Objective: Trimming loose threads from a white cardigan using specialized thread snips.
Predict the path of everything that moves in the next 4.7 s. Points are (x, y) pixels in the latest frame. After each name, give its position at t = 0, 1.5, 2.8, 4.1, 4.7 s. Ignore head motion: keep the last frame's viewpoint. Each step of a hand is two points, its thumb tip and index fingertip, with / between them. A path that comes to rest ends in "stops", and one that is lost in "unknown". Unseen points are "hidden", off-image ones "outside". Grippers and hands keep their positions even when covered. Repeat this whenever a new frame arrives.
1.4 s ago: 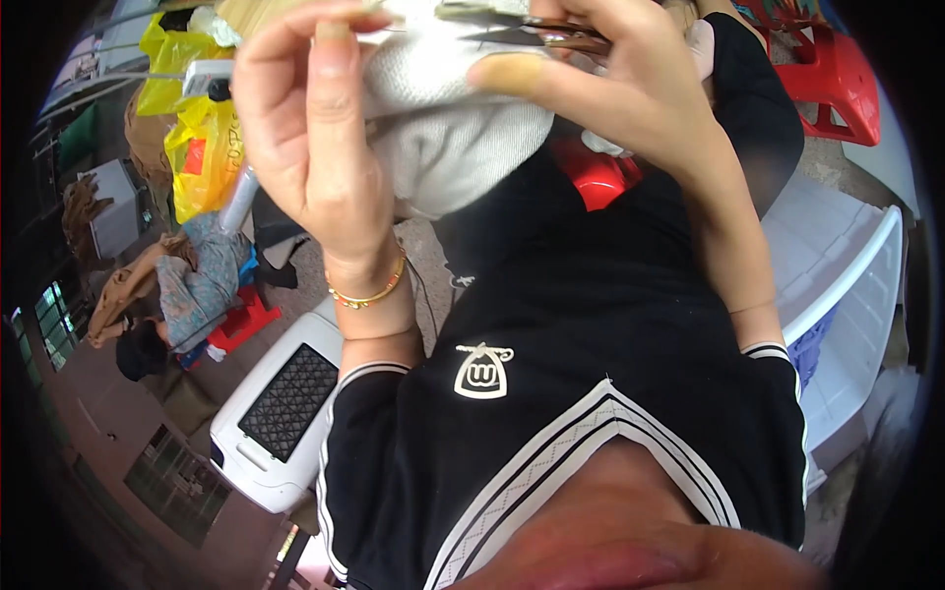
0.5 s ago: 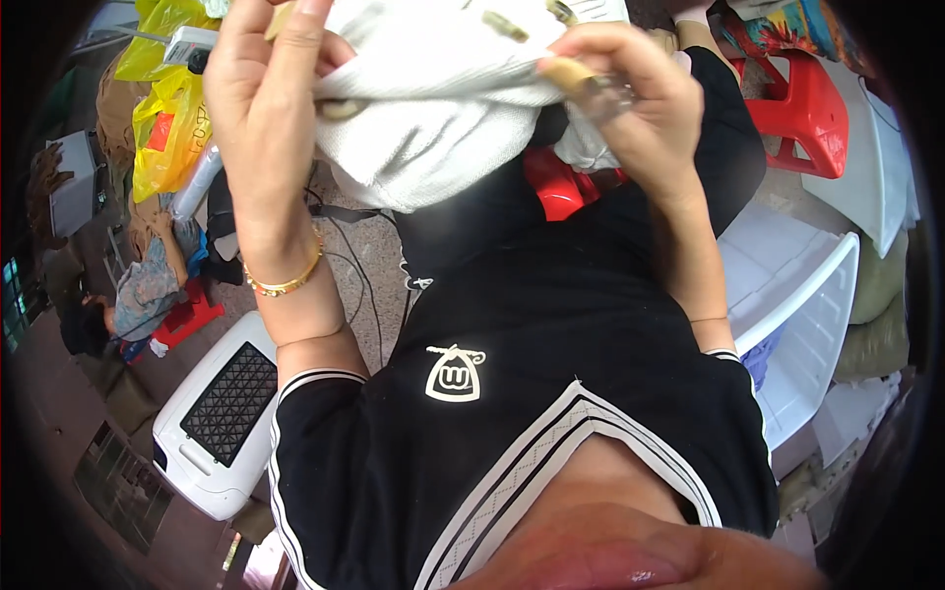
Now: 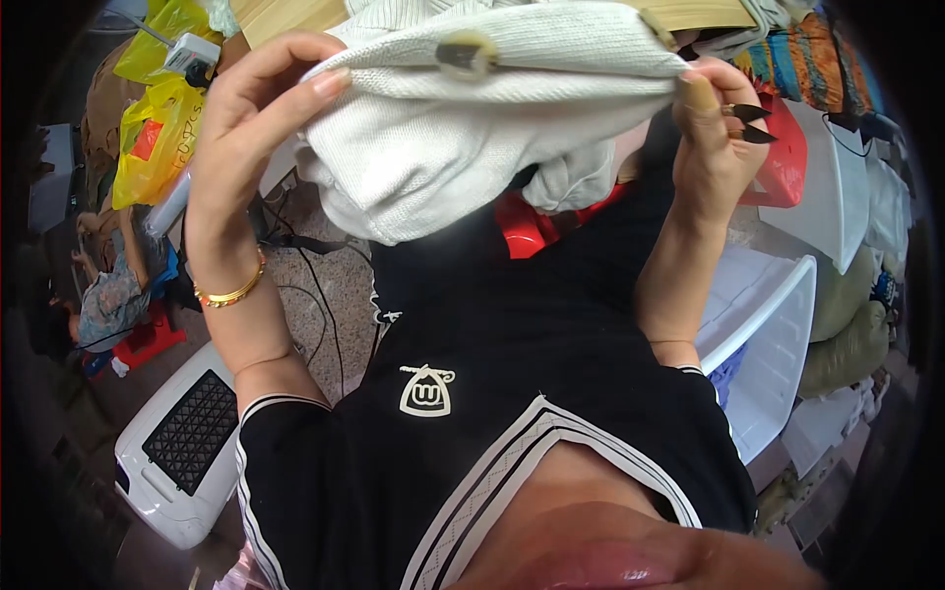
metal thread snips: (738, 121) (537, 116) (496, 90) (521, 86) (533, 86)
white knit buttoned cardigan: (480, 111) (445, 143) (455, 152) (468, 146) (453, 146)
left hand: (333, 77)/(348, 63) (409, 82)/(398, 68) (420, 75)/(411, 60) (426, 68)/(417, 54) (360, 61)/(355, 21)
right hand: (686, 80)/(692, 64) (483, 119)/(497, 39) (490, 105)/(481, 72) (530, 101)/(522, 69) (508, 111)/(510, 58)

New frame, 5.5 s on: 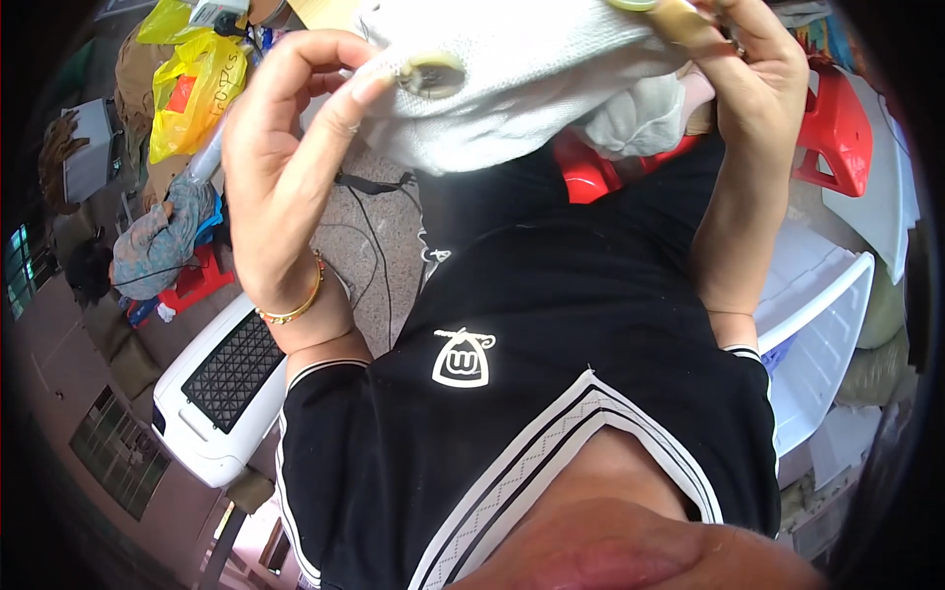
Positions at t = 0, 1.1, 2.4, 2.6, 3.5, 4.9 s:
metal thread snips: (709, 12) (570, 52) (567, 33) (565, 31) (572, 33) (576, 14)
left hand: (379, 78)/(375, 57) (439, 41)/(443, 13) (459, 32)/(451, 13) (486, 53)/(460, 11) outside (383, 30)/(367, 6)
right hand: (683, 21)/(697, 16) (571, 86)/(569, 7) (532, 34)/outside (541, 40)/outside (556, 68)/(588, 7) (579, 45)/outside

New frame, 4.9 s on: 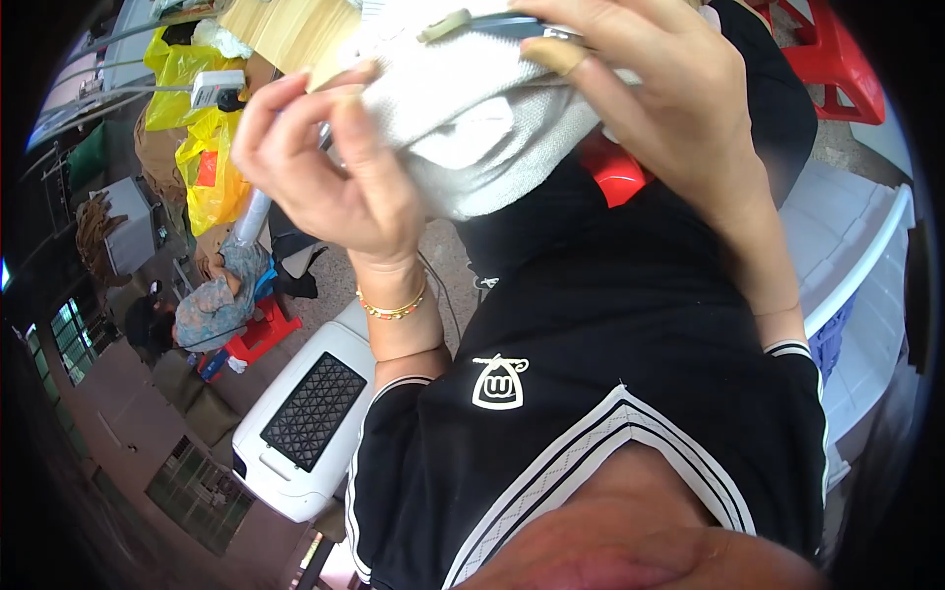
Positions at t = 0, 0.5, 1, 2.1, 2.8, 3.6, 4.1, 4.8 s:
metal thread snips: (534, 28) (602, 37) outside (570, 58) (589, 56) (587, 65) (590, 59) (563, 51)
white knit buttoned cardigan: (472, 111) (467, 120) (521, 95) (510, 123) (495, 121) (491, 124) (494, 121) (498, 114)
left hand: (359, 95)/(339, 74) (338, 154)/(338, 136) (383, 111)/(372, 74) (450, 83)/(435, 69) (416, 65)/(405, 50) (400, 60)/(394, 50) (416, 79)/(415, 56) (436, 82)/(423, 52)
right hand: (550, 60)/outside (567, 63)/(569, 28) outside (564, 74)/(512, 5) (580, 83)/(539, 24) (578, 79)/(542, 29) (555, 62)/(526, 21) (543, 52)/(496, 15)

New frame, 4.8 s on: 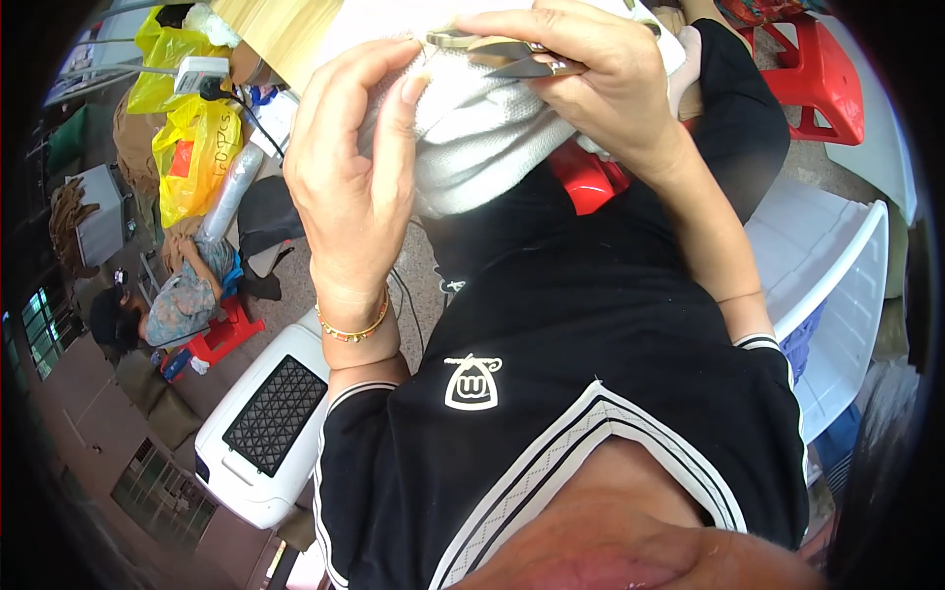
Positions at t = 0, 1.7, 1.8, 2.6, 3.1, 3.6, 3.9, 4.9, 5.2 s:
metal thread snips: (539, 59) (487, 33) (491, 31) (588, 27) (462, 75) (462, 102) (464, 67) (388, 87) (386, 96)
white knit buttoned cardigan: (472, 118) (485, 112) (487, 111) (448, 125) (418, 139) (412, 150) (424, 148) (401, 148) (395, 157)
left hand: (416, 85)/(407, 55) (426, 46)/(411, 37) (429, 45)/(413, 37) (278, 130)/(285, 110) (386, 140)/(355, 110) (370, 127)/(354, 111) (373, 124)/(362, 110) (348, 108)/(337, 98) (334, 129)/(318, 111)
right hand: (520, 59)/(480, 22) (503, 54)/(520, 15) (502, 43)/(519, 4) (549, 40)/outside (475, 110)/(416, 50) (461, 119)/(385, 77) (454, 91)/(393, 55) (416, 100)/(381, 49) (425, 106)/(382, 63)

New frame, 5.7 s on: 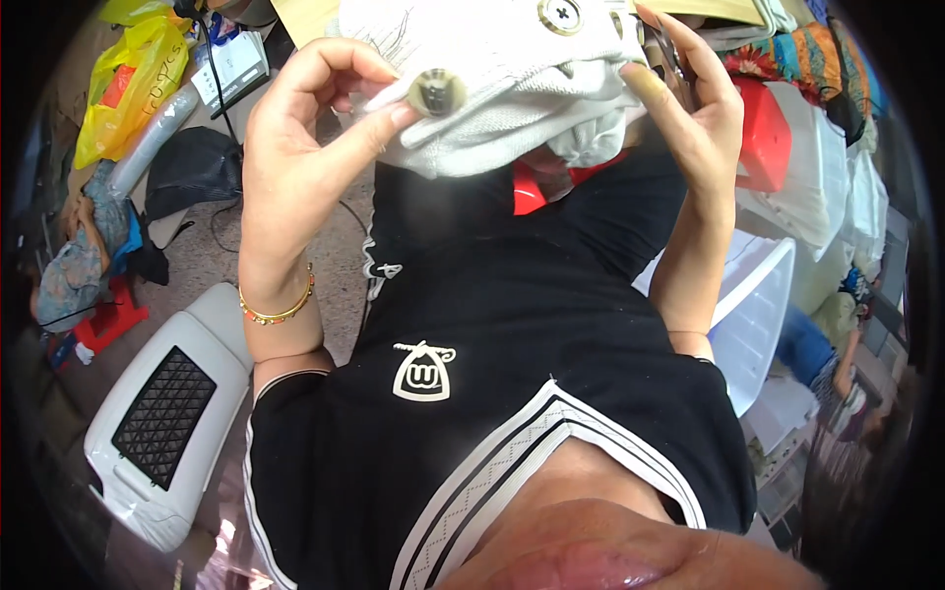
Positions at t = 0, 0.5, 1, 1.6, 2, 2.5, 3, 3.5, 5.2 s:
metal thread snips: (667, 56) (687, 123) (682, 167) (695, 191) (666, 179) (705, 152) (664, 161) (664, 138) (732, 208)
white knit buttoned cardigan: (495, 81) (524, 66) (514, 87) (522, 95) (457, 95) (507, 81) (483, 96) (609, 58) outside
right hand: (640, 62)/(653, 20) (656, 98)/(659, 64) (687, 140)/(697, 126) (698, 160)/(710, 151) (672, 163)/(677, 143) (708, 143)/(717, 126) (644, 159)/(661, 124) (642, 126)/(657, 102) (724, 190)/(725, 174)

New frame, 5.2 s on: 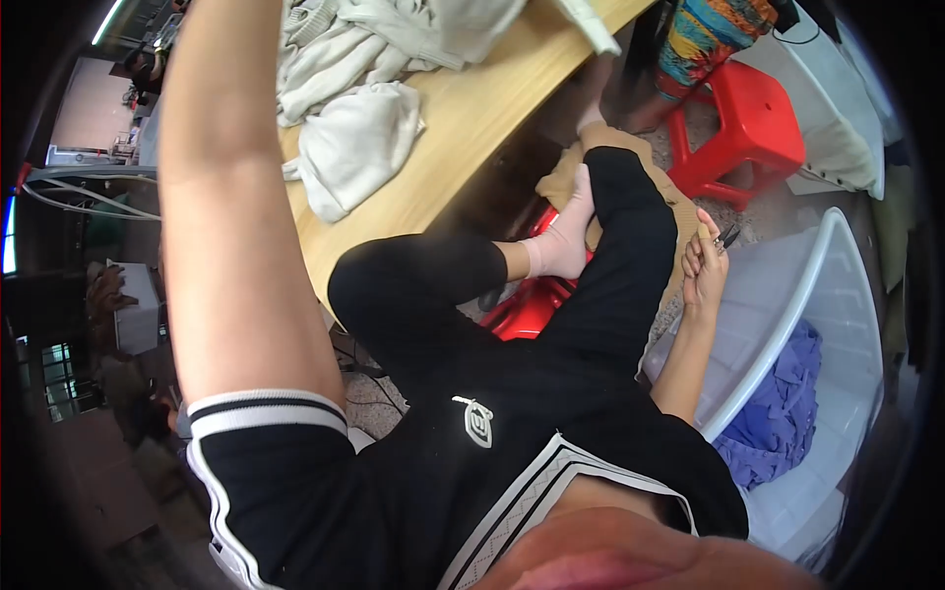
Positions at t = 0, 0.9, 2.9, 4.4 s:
metal thread snips: (722, 240) hidden (687, 238) (417, 225)
white knit buttoned cardigan: (362, 96) (386, 129) (344, 16) (344, 284)

